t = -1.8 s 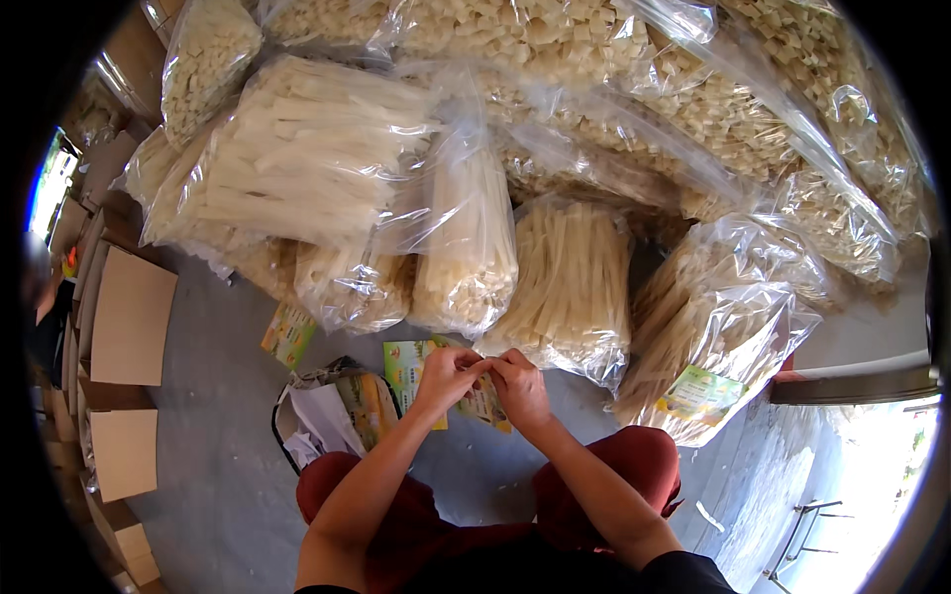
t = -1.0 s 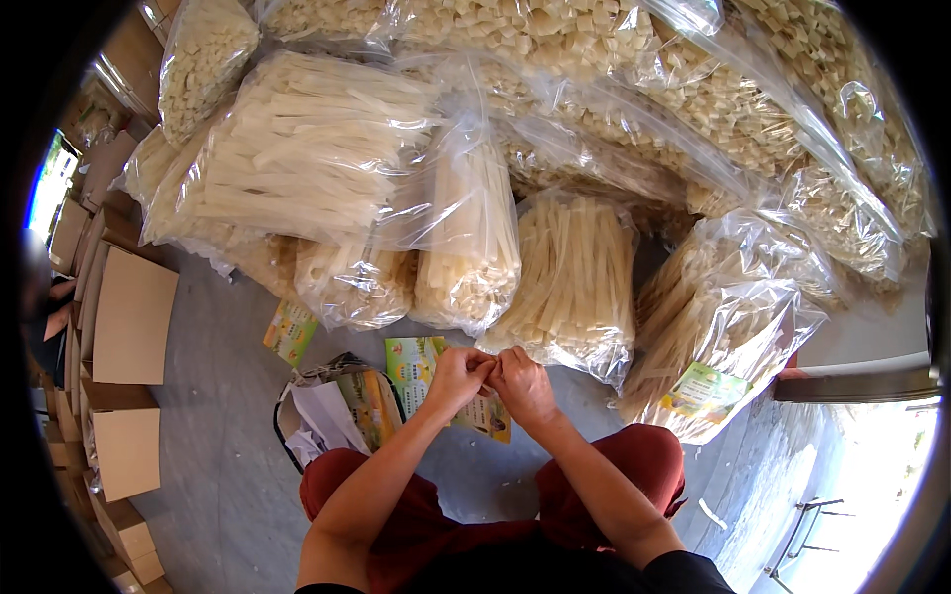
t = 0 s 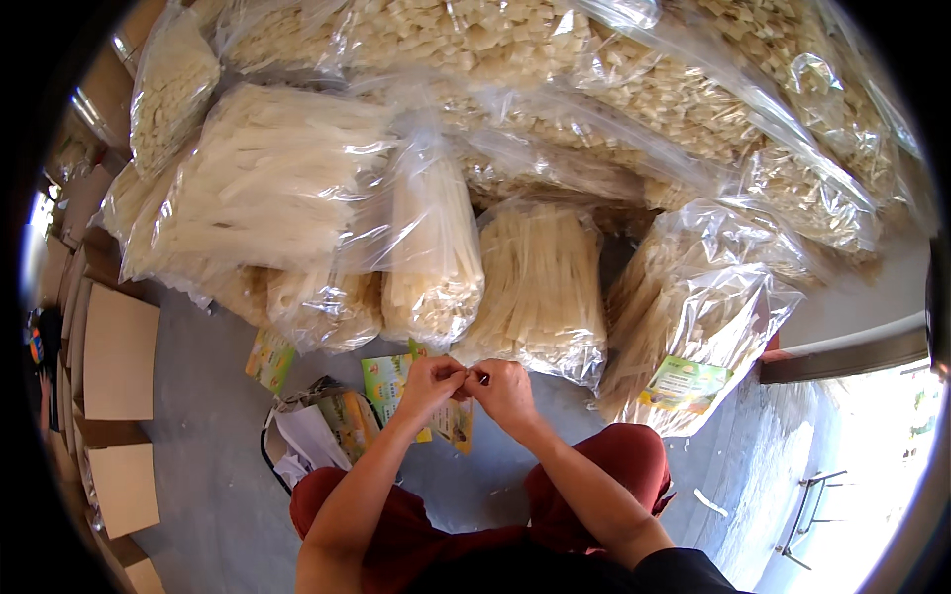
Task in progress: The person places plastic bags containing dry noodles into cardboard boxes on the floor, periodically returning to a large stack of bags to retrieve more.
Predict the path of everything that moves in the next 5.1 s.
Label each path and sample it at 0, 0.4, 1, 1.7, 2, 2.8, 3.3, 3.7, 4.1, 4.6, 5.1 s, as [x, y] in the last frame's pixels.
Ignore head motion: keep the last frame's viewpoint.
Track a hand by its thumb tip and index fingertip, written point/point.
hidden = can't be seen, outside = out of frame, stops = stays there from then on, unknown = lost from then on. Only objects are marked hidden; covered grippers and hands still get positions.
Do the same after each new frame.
green and yellow sticker label: [453, 420] [501, 429] [470, 448] [570, 254] [561, 276] [552, 280] stops
green and yellow sticker label: [386, 386] [386, 386] [386, 386] [386, 386] [386, 386] [386, 386] [386, 386] [401, 408] [334, 393] [366, 443] [369, 443]
white backing sheet: hidden [483, 371] [451, 425] [372, 275] [380, 282] [362, 307] [327, 400] [339, 418] [359, 441] [376, 441] [384, 435]
left hand: [466, 373]/[470, 377] [449, 372]/[456, 372] [445, 393]/[462, 368] [325, 307]/[331, 310] [325, 315]/[328, 319] [318, 327]/[311, 318] [298, 331]/[298, 312] [340, 354]/[324, 381] [366, 383]/[368, 366] [383, 372]/[382, 372] [386, 369]/[387, 367]
right hand: [473, 378]/[478, 380] [512, 366]/[513, 362] [487, 422]/[485, 414] [594, 268]/[603, 274] [582, 283]/[604, 270] [577, 283]/[588, 265] [439, 399]/[422, 383] [430, 377]/[430, 368] [399, 377]/[399, 371] [396, 380]/[390, 371] [398, 373]/[391, 364]

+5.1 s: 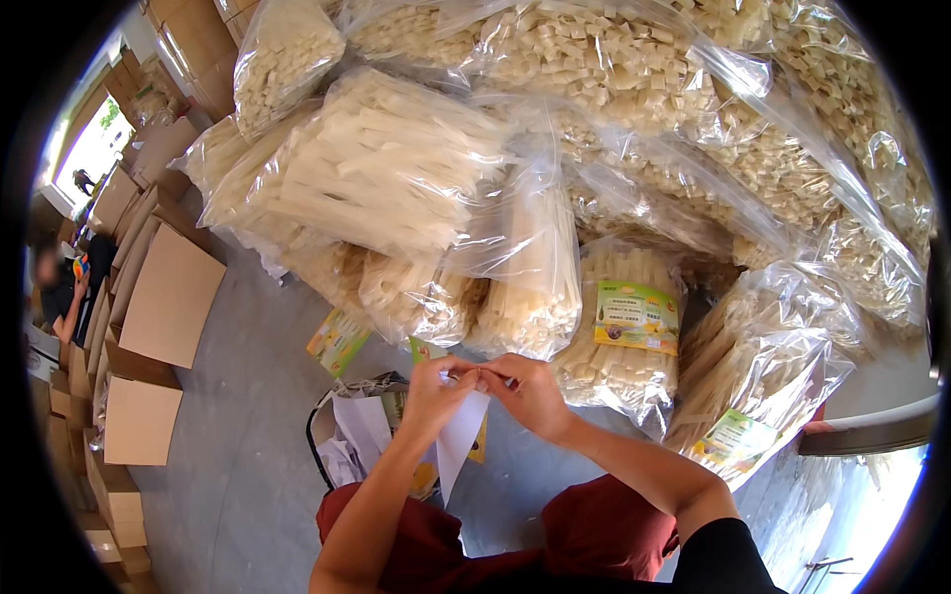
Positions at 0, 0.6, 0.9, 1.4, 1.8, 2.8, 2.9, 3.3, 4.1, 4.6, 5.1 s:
green and yellow sticker label: [475, 438] [510, 427] [518, 422] [513, 430] [517, 429] [459, 403] [463, 403] [462, 428] [512, 426] [479, 467] [518, 356]
white backing sheet: [458, 438] [474, 440] [475, 440] [480, 436] [484, 431] [429, 441] [426, 442] [419, 449] [464, 446] [416, 453] [334, 416]
white backing sheet: hidden hidden hidden hidden hidden [448, 346] [453, 358] [473, 371] [499, 374] [438, 362] [383, 349]
clear bag of dry noodles: [530, 275] [530, 275] [530, 275] [530, 275] [530, 275] [533, 275] [537, 277] [579, 331] [555, 341] stops
left hand: [476, 374]/[474, 373] [493, 377]/[495, 373] [497, 376]/[496, 372] [498, 373]/[499, 372] [502, 371]/[502, 372] [410, 364]/[413, 366] [409, 365]/[412, 368] [435, 390]/[440, 392] [509, 406]/[513, 399] [486, 425]/[508, 400] [323, 348]/[317, 346]
right hand: [490, 379]/[483, 370] [503, 376]/[509, 368] [507, 376]/[510, 369] [510, 375]/[513, 370] [516, 371]/[516, 368] [556, 333]/[571, 330] [584, 334]/[600, 333] [672, 424]/[678, 430] [518, 412]/[515, 390] [515, 421]/[512, 412] [575, 364]/[589, 368]

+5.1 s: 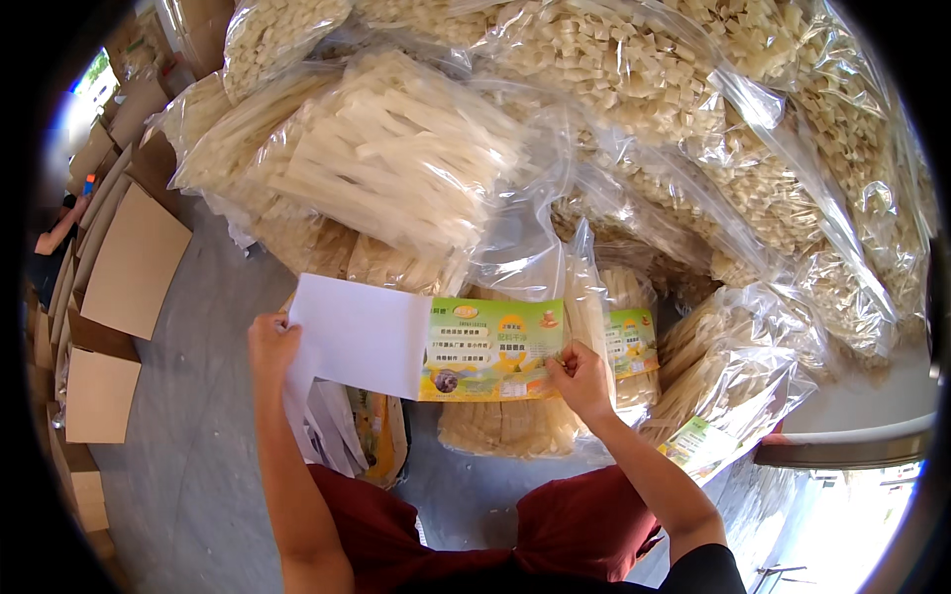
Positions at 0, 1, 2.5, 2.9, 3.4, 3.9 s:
green and yellow sticker label: [630, 342] [630, 342] [630, 342] [630, 342] [630, 342] [628, 363]
green and yellow sticker label: [492, 349] [506, 365] [508, 363] [491, 405] [465, 445] [463, 437]
white backing sheet: [300, 401] [292, 368] [320, 445] stops
white backing sheet: [358, 334] [329, 354] [354, 437] stops
clear bag of dry noodles: [629, 345] [629, 345] [629, 345] [629, 345] [578, 341] [601, 351]
clear bag of dry noodles: [520, 364] [520, 364] [525, 367] [534, 402] [517, 399] [524, 395]
left hand: [292, 327]/[285, 324] [279, 321]/[271, 326] [321, 373]/[318, 356] [583, 351]/[597, 327] [586, 441]/[597, 425] [585, 417]/[589, 392]
right hand: [551, 362]/[564, 367] [518, 362]/[543, 320] [571, 253]/[579, 249] [594, 338]/[593, 330] [614, 267]/[629, 268] [635, 308]/[635, 303]

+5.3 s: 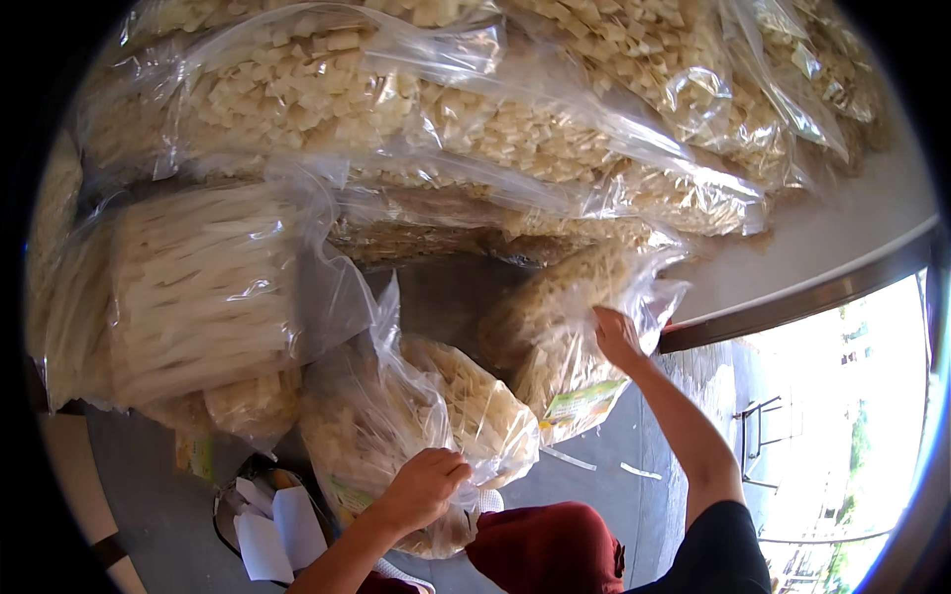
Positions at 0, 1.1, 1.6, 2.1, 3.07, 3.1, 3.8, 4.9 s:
clear bag of dry noodles: [582, 374] [612, 491] [520, 578] outside hidden hidden hidden hidden
clear bag of dry noodles: [557, 304] [547, 497] [569, 593] outside hidden hidden hidden hidden
right hand: [600, 328]/[593, 311] [657, 517]/[662, 507] outside outside unknown

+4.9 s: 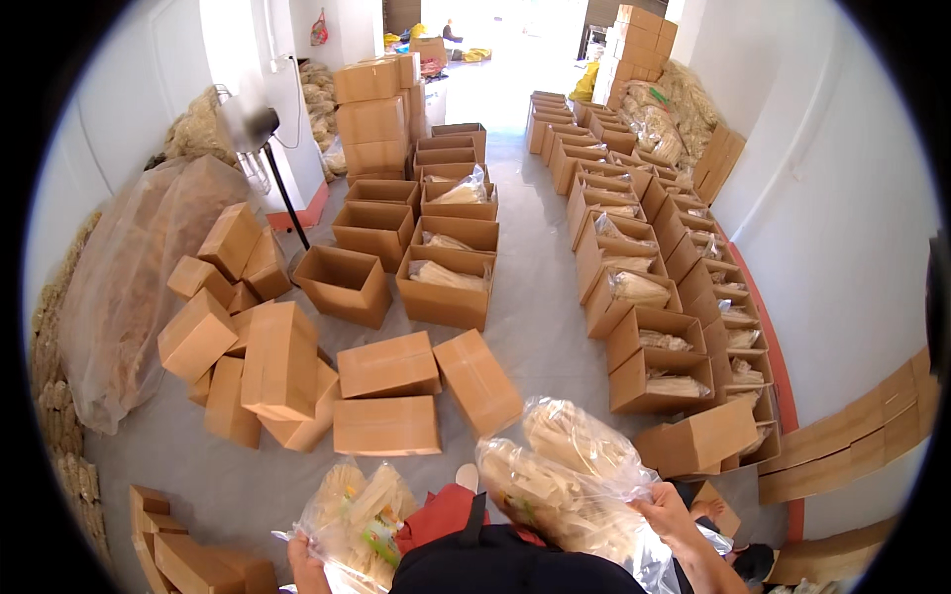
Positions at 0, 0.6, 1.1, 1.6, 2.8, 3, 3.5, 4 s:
clear bag of dry noodles: [371, 527] [429, 385] [496, 344] [482, 264] [492, 165] [485, 159] [489, 139] [495, 140]
clear bag of dry noodles: [331, 505] [377, 354] [446, 328] [434, 245] [461, 165] [455, 161] [470, 144] [479, 145]
clear bag of dry noodles: [557, 505] [615, 269] [621, 215] [585, 159] [500, 79] [479, 74] [441, 110] [434, 106]
clear bag of dry noodles: [584, 443] [617, 271] [609, 236] [586, 185] [493, 104] [463, 98] [429, 130] [451, 122]
left hand: [298, 527]/[306, 523] [351, 407]/[354, 401] [420, 359]/[423, 354] [423, 259]/[425, 257] [475, 168]/[473, 169] [485, 161]/[483, 162] [509, 134]/[505, 137] [515, 130]/[511, 136]
right hand: [629, 500]/[626, 502] [658, 280]/[659, 286] [648, 223]/[650, 227] [618, 171]/[617, 173] [507, 86]/[510, 88] [482, 79]/[486, 81] [455, 109]/[458, 109] [439, 92]/[440, 93]

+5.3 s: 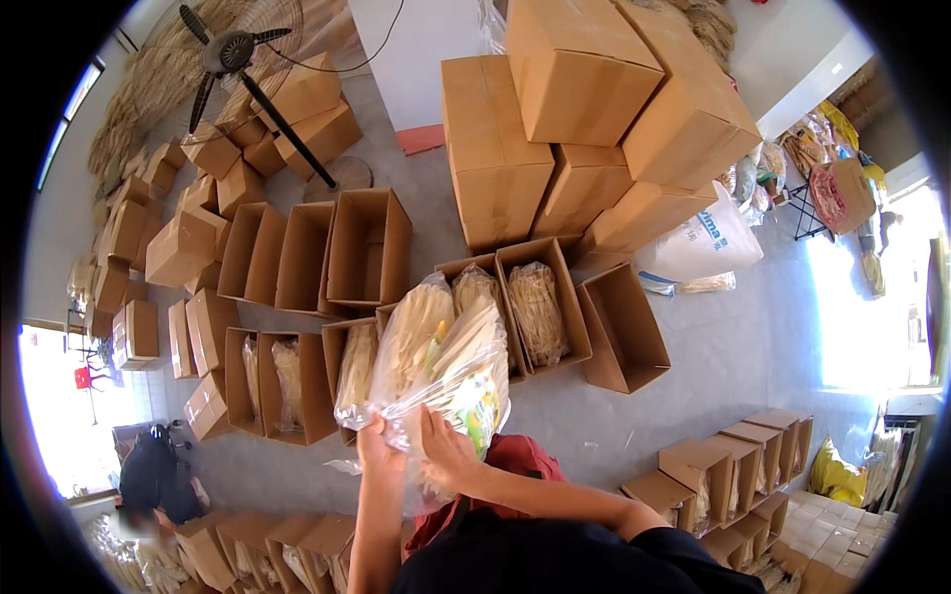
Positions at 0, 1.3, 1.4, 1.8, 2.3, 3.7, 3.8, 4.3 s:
clear bag of dry noodles: [470, 374] [492, 382] [508, 388] [620, 328] [641, 302] [594, 332] stops
clear bag of dry noodles: [412, 342] [427, 368] [424, 368] [422, 372] [422, 381] [343, 226] [352, 233] [345, 263]
left hand: [378, 408]/[384, 399] [382, 397]/[395, 395] [375, 398]/[386, 397] [368, 404]/[382, 398] [373, 412]/[384, 404] [287, 222]/[293, 232] [303, 255]/[309, 264] [349, 377]/[339, 371]
right hand: [425, 460]/[428, 407] [497, 428]/[501, 433] [535, 415]/[534, 421] [674, 338]/[666, 358] [693, 334]/[687, 341] [566, 497]/[566, 488] [561, 501]/[562, 492] [553, 507]/[548, 495]

